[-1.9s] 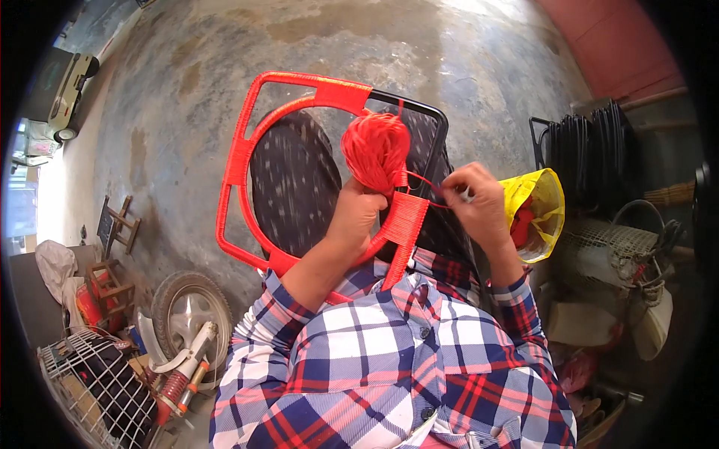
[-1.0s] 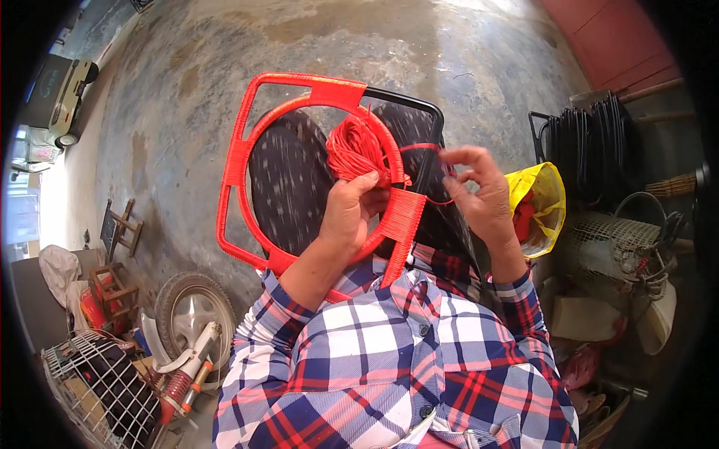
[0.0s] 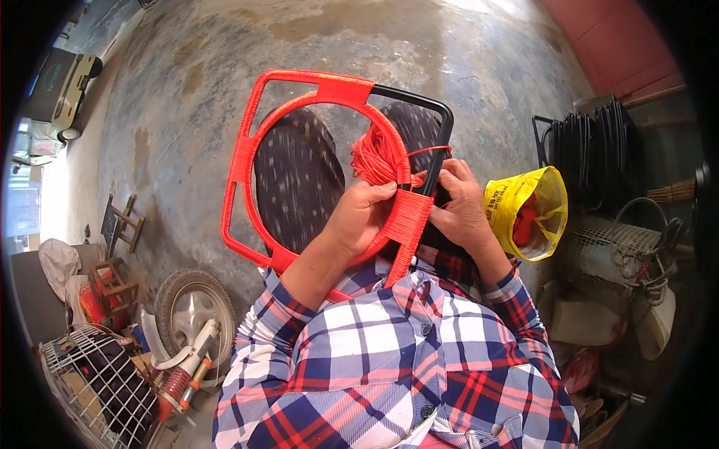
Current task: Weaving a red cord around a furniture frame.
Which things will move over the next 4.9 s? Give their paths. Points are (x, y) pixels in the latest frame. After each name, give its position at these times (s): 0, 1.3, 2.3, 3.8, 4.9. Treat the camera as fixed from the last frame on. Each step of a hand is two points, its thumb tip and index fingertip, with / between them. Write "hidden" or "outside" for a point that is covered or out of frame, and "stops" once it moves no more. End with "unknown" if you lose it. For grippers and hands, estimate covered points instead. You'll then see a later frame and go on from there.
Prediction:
bundle of red cord: (379, 159) (493, 216) (501, 234) (563, 228) (403, 191)
left hand: (395, 182)/(415, 173) (403, 196)/(397, 187) (398, 189)/(397, 186) (395, 181)/(412, 179) (407, 206)/(392, 172)
right hand: (423, 199)/(427, 177) (491, 193)/(495, 176) (521, 206)/(518, 185) (576, 236)/(574, 202) (398, 192)/(394, 154)

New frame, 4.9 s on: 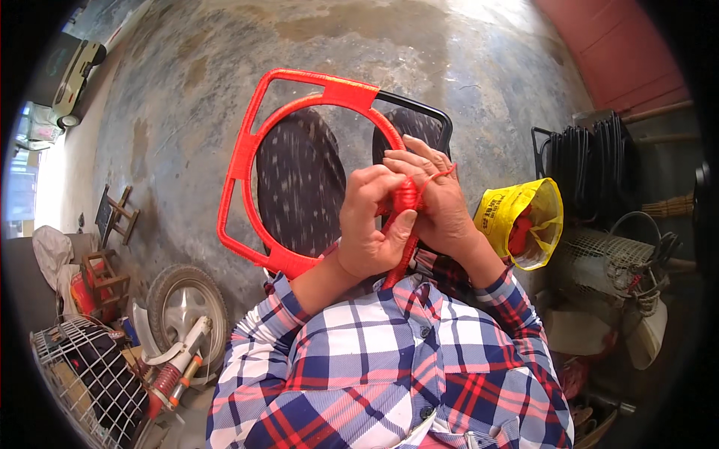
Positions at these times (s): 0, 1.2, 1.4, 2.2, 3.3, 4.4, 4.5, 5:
bundle of red cord: (407, 196) (537, 236) (481, 227) (483, 219) (473, 236) (508, 236) (506, 235) (503, 221)
left hand: (411, 211)/(398, 177) (378, 165)/(407, 173) (377, 169)/(404, 177) (390, 192)/(409, 187) (395, 197)/(408, 185) (418, 201)/(424, 202) (419, 203)/(424, 202) (406, 205)/(420, 196)
right hand: (401, 197)/(399, 160) (551, 223)/(548, 217) (471, 221)/(462, 196) (498, 191)/(496, 200) (477, 214)/(480, 218) (522, 211)/(514, 205) (518, 211)/(510, 206) (523, 196)/(516, 187)

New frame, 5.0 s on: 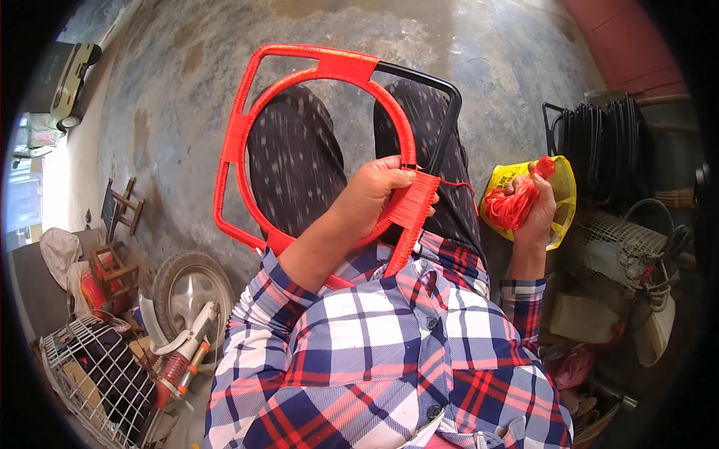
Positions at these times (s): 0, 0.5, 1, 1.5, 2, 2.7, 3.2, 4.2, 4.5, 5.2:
bundle of red cord: (516, 200) (454, 143) (368, 133) (372, 140) (423, 146) (534, 207) (498, 204) (515, 211) (513, 217) (593, 245)
left hand: (410, 181)/(425, 171) (379, 152)/(386, 131) (400, 180)/(405, 151) (407, 180)/(414, 152) (403, 177)/(417, 163) (402, 164)/(411, 155) (402, 172)/(408, 162) (401, 169)/(413, 166) (400, 168)/(413, 167) (399, 163)/(418, 158)
right hand: (536, 174)/(529, 164) (466, 157)/(456, 125) (451, 174)/(459, 163) (437, 177)/(438, 152) (471, 167)/(471, 154) (553, 177)/(543, 167) (503, 177)/(501, 164) (514, 192)/(520, 174) (522, 196)/(524, 176) (614, 229)/(611, 233)

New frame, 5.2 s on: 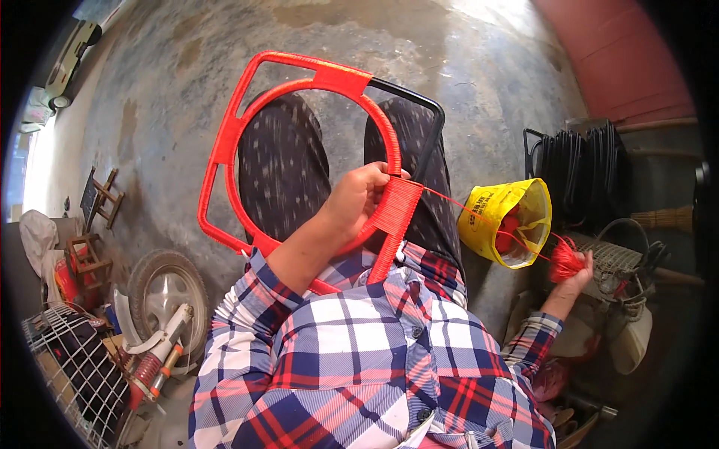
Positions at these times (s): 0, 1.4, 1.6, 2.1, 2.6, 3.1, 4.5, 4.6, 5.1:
bundle of red cord: (566, 262) (484, 213) (436, 237) (432, 216) (408, 177) (450, 200) (472, 218) (471, 216) (453, 212)
left hand: (386, 177)/(403, 173) (400, 178)/(412, 178) (381, 161)/(417, 170) (373, 168)/(388, 168) (395, 206)/(395, 167) (377, 161)/(382, 153) (386, 186)/(407, 176) stops
right hand: (587, 247)/(584, 251) (490, 211)/(482, 184) (439, 251)/(431, 211) (462, 181)/(471, 137) (403, 185)/(404, 149) (454, 216)/(459, 209) (475, 194)/(471, 188) (484, 191)/(478, 185) (453, 187)/(458, 190)

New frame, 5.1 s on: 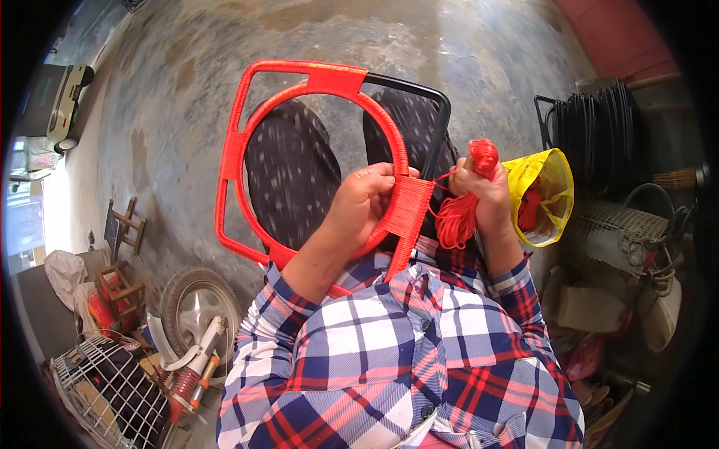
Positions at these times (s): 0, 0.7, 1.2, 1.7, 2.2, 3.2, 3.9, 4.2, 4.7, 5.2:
bundle of red cord: (465, 200) (448, 205) (447, 207) (462, 204) (539, 200) (356, 140) (479, 176) (481, 155) (492, 182) (499, 192)
left hand: (391, 179)/(410, 170) (395, 178)/(411, 175) (395, 181)/(412, 174) (393, 176)/(412, 170) (393, 173)/(415, 168) (392, 187)/(398, 154) (389, 170)/(398, 159) (392, 170)/(403, 157) (395, 167)/(409, 157) (381, 151)/(409, 158)
right hand: (461, 173)/(467, 176) (431, 184)/(440, 183) (432, 187)/(441, 186) (463, 174)/(461, 173) (557, 167)/(548, 162) (429, 186)/(432, 164) (526, 174)/(503, 161) (535, 149)/(509, 138) (566, 155)/(524, 158) (506, 168)/(507, 147)

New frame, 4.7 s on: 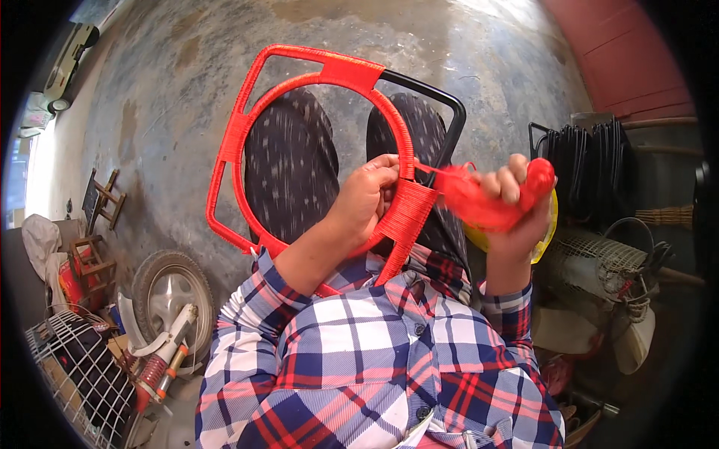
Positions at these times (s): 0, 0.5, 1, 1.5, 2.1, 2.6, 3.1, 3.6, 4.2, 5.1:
bundle of red cord: (491, 196) (496, 206) (454, 205) (458, 208) (461, 217) (460, 218) (465, 213) (493, 218) (521, 235) (402, 159)
left hand: (396, 171)/(412, 163) (386, 154)/(411, 164) (394, 165)/(404, 166) (394, 181)/(408, 173) (393, 181)/(415, 178) (393, 179)/(414, 180) (419, 199)/(421, 182) (402, 174)/(419, 175) (382, 149)/(418, 167) (384, 178)/(385, 147)
right hand: (561, 179)/(524, 178) (506, 185)/(508, 165) (440, 191)/(447, 178) (449, 195)/(458, 183) (453, 208)/(460, 193) (451, 210)/(459, 196) (453, 208)/(462, 189) (502, 203)/(504, 193) (538, 245)/(535, 214) (430, 176)/(437, 133)

